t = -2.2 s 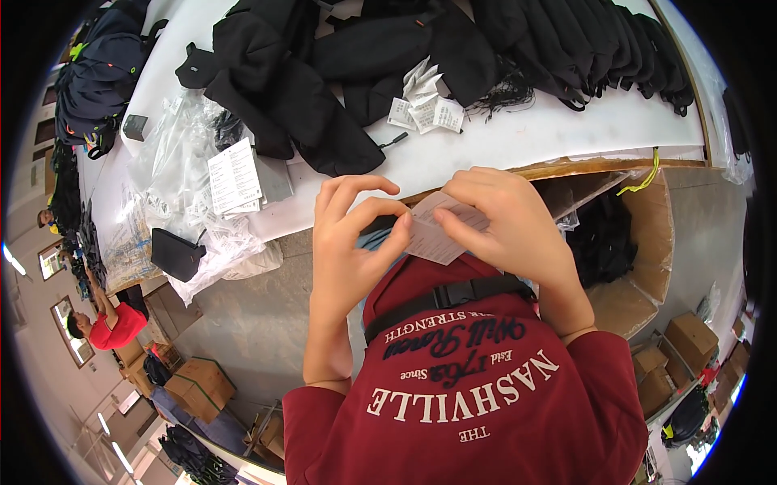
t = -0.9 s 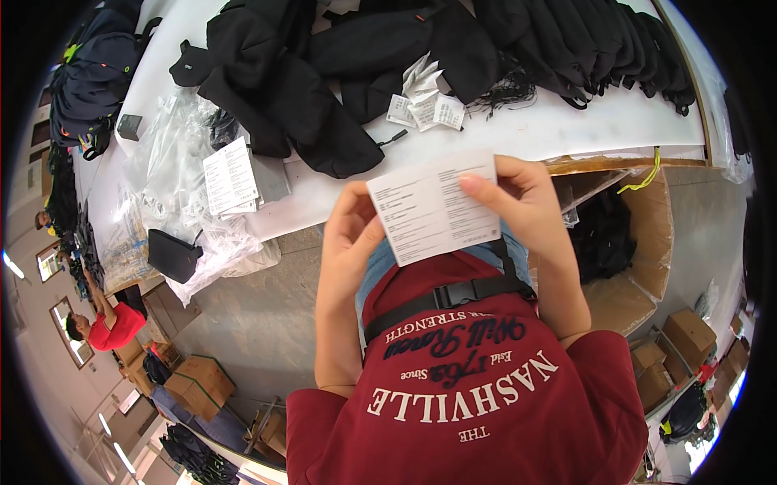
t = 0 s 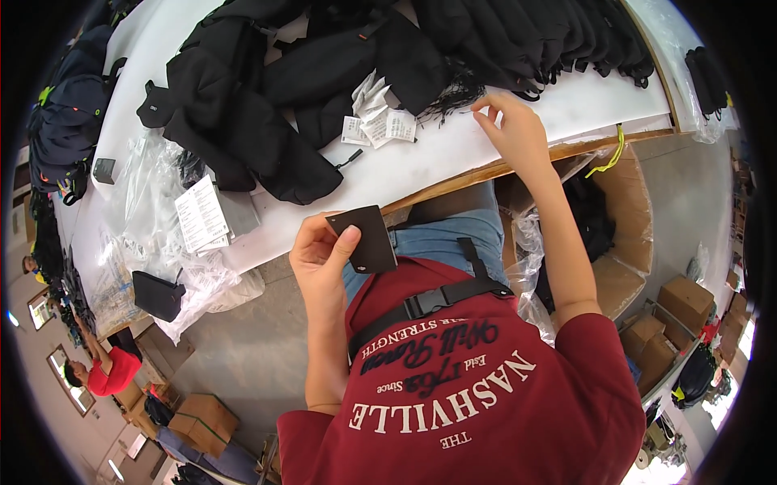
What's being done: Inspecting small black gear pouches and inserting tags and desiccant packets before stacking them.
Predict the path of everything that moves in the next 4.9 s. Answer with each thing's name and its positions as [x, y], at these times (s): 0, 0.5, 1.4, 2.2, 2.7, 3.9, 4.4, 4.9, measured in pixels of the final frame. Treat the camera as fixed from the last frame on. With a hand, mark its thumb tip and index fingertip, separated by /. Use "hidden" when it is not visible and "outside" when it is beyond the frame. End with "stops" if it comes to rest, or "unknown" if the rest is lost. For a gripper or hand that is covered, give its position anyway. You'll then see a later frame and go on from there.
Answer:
black hang tag with white leaflet: [365, 239] [378, 238] [393, 235] [395, 256] [414, 252] [371, 209] [376, 203] [371, 192]
black zippered gear pouch: [318, 68] [318, 68] [318, 68] [318, 68] [318, 68] [319, 141] [319, 151] [321, 149]
thin black tag string: hidden [475, 102] [387, 210] [394, 218] [407, 202] [352, 196] [390, 184] [374, 215]
left hand: [353, 232]/[341, 220] [373, 233]/[365, 216] [387, 234]/[372, 207] [385, 227]/[386, 217] [404, 213]/[400, 209] [344, 207]/[333, 204] [300, 218]/[298, 217] [359, 226]/[361, 222]
right hand: [477, 117]/[478, 111] [479, 103]/[486, 100] [399, 221]/[402, 209] [401, 223]/[404, 223] [411, 207]/[416, 214] [373, 197]/[374, 193] [399, 179]/[408, 168] [390, 201]/[390, 195]

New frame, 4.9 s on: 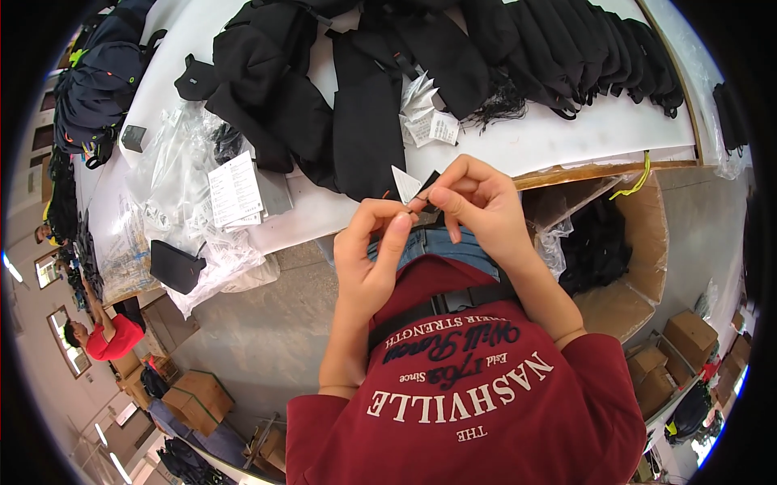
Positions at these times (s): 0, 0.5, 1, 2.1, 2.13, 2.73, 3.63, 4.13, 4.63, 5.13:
black hang tag with white leaflet: [415, 187] [415, 184] [413, 183] [426, 200] [427, 200] hidden hidden hidden hidden hidden
black zippered gear pouch: [368, 139] [369, 137] [369, 139] [369, 142] [372, 139] [395, 189] [400, 208] [403, 214] [402, 216] [399, 221]
left hand: [400, 218]/[402, 214] [413, 216]/[412, 217] [412, 212]/[410, 214] [430, 243]/[423, 237] [437, 247]/[429, 240] [373, 211]/[376, 200] [380, 229]/[381, 220] [383, 236]/[393, 218] [382, 235]/[397, 215] [383, 239]/[392, 226]
right hand: [434, 197]/[433, 192] [425, 198]/[420, 197] [422, 195]/[417, 196] [435, 149]/[428, 152] [433, 137]/[425, 140] [427, 198]/[436, 188] [432, 208]/[446, 198] [431, 224]/[447, 215] [431, 225]/[449, 215] [426, 233]/[437, 221]

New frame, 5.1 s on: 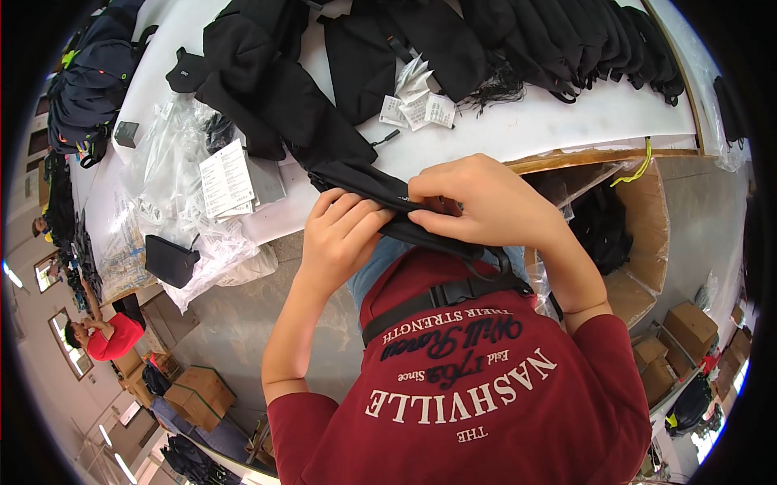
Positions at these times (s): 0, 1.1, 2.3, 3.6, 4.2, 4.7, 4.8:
black hang tag with white leaflet: hidden [504, 165] [498, 135] hidden hidden hidden hidden
black zippered gear pouch: [395, 206] [394, 235] [434, 225] [431, 185] [448, 154] [427, 125] [398, 144]
white desiccant packet: [416, 113] [416, 113] [416, 113] [394, 114] hidden hidden hidden
left hand: [377, 226]/[387, 212] [368, 260]/[366, 249] [404, 249]/[401, 231] [402, 123]/[391, 109] [446, 178]/[442, 145] [406, 164]/[365, 138] [404, 171]/[403, 143]
right hand: [422, 218]/[433, 205] [509, 152]/[489, 138] [494, 133]/[517, 160] [488, 213]/[475, 195] [482, 182]/[481, 165] [470, 165]/[474, 152] [446, 183]/[451, 168]

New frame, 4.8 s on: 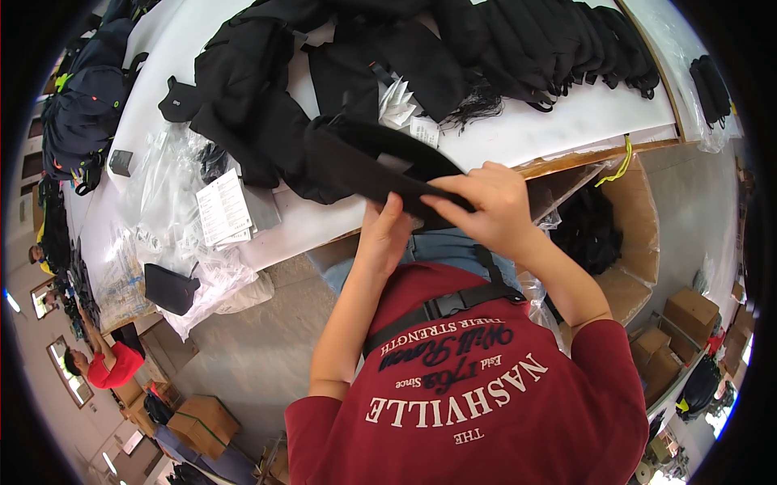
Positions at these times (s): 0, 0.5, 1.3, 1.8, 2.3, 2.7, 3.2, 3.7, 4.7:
black zippered gear pouch: [386, 167] [360, 179] [420, 196] [374, 178] [374, 163] [445, 203] [555, 34] [618, 33] [610, 41]
left hand: [393, 193]/[390, 165] [350, 191]/[370, 173] [425, 218]/[419, 191] [350, 178]/[368, 161] [329, 193]/[356, 168] [331, 230]/[311, 195] [279, 212]/[273, 193] [275, 223]/[282, 216] [236, 229]/[239, 219]
right hand: [433, 201]/[437, 186] [454, 187]/[438, 190] [438, 134]/[442, 117] [419, 233]/[426, 226] [415, 224]/[375, 198] [449, 219]/[424, 189] [589, 74]/[596, 45] [603, 40]/[612, 44] [603, 65]/[630, 63]

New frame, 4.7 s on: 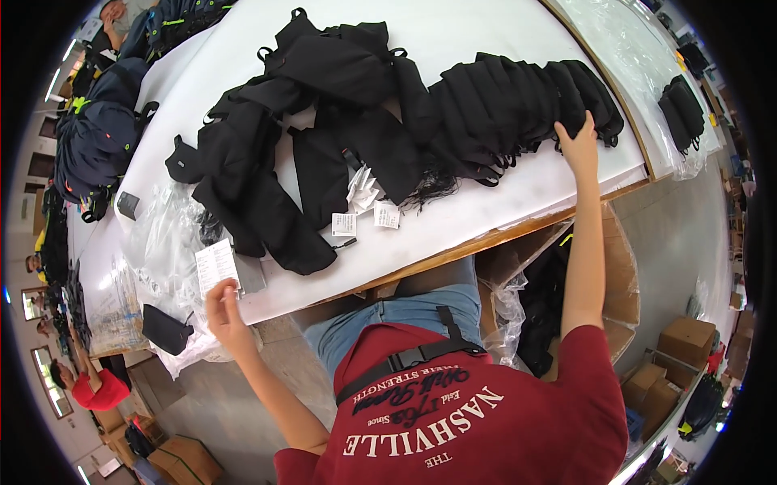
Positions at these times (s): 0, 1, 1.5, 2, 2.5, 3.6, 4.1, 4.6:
black zippered gear pouch: [566, 97] [551, 109] stops
black hang tag with white leaflet: [216, 267] [220, 267] [220, 269] [217, 270] [217, 270] [333, 281] [343, 275] [345, 273]
thin black tag string: hidden [456, 179] [470, 158] [447, 124] [438, 100] [351, 259] hidden hidden
left hand: [227, 289]/[230, 281] [208, 277]/[198, 270] [216, 273]/[198, 266] [217, 270]/[193, 269] [208, 269]/[194, 276] [350, 273]/[343, 265] [341, 286]/[344, 255] [345, 280]/[345, 253]
right hand: [562, 123]/[589, 114] [453, 174]/[458, 173] [471, 146]/[477, 135] [451, 111]/[456, 97] [434, 94]/[445, 68] [360, 262]/[350, 231] [361, 263]/[362, 252] [364, 262]/[361, 258]

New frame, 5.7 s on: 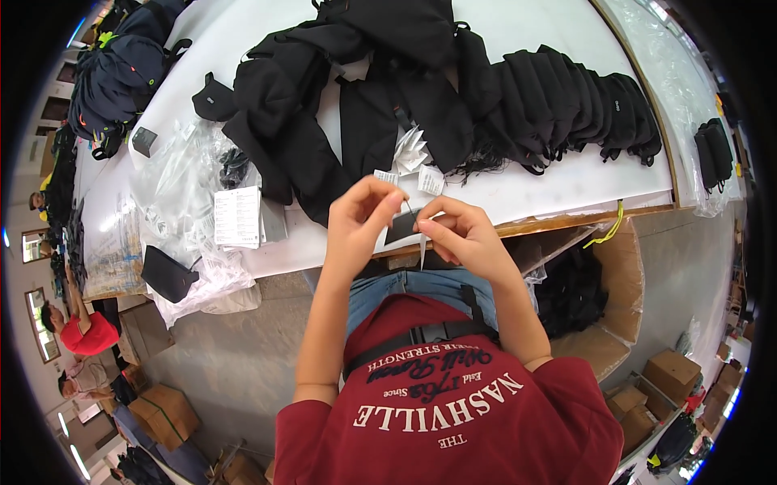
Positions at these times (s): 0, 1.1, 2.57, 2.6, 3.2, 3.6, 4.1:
black hang tag with white leaflet: [404, 228] [479, 205] [419, 238] [418, 238] [400, 253] [388, 263] [406, 262]
black zippered gear pouch: hidden [445, 124] [416, 159] [417, 160] [422, 162] [413, 171] [419, 174]
thin black tag string: [409, 207] hidden hidden hidden hidden [393, 235] [400, 237]
left hand: [398, 199]/[400, 199] [458, 176]/[468, 166] [391, 207]/[387, 208] [387, 205]/[384, 207] [426, 236]/[426, 234] [376, 225]/[378, 220] [390, 230]/[392, 228]
right hand: [423, 226]/[420, 232] [474, 185]/[472, 184] [437, 213]/[436, 204] [442, 212]/[442, 201] [430, 237]/[434, 230] [411, 251]/[414, 245] [409, 245]/[410, 239]

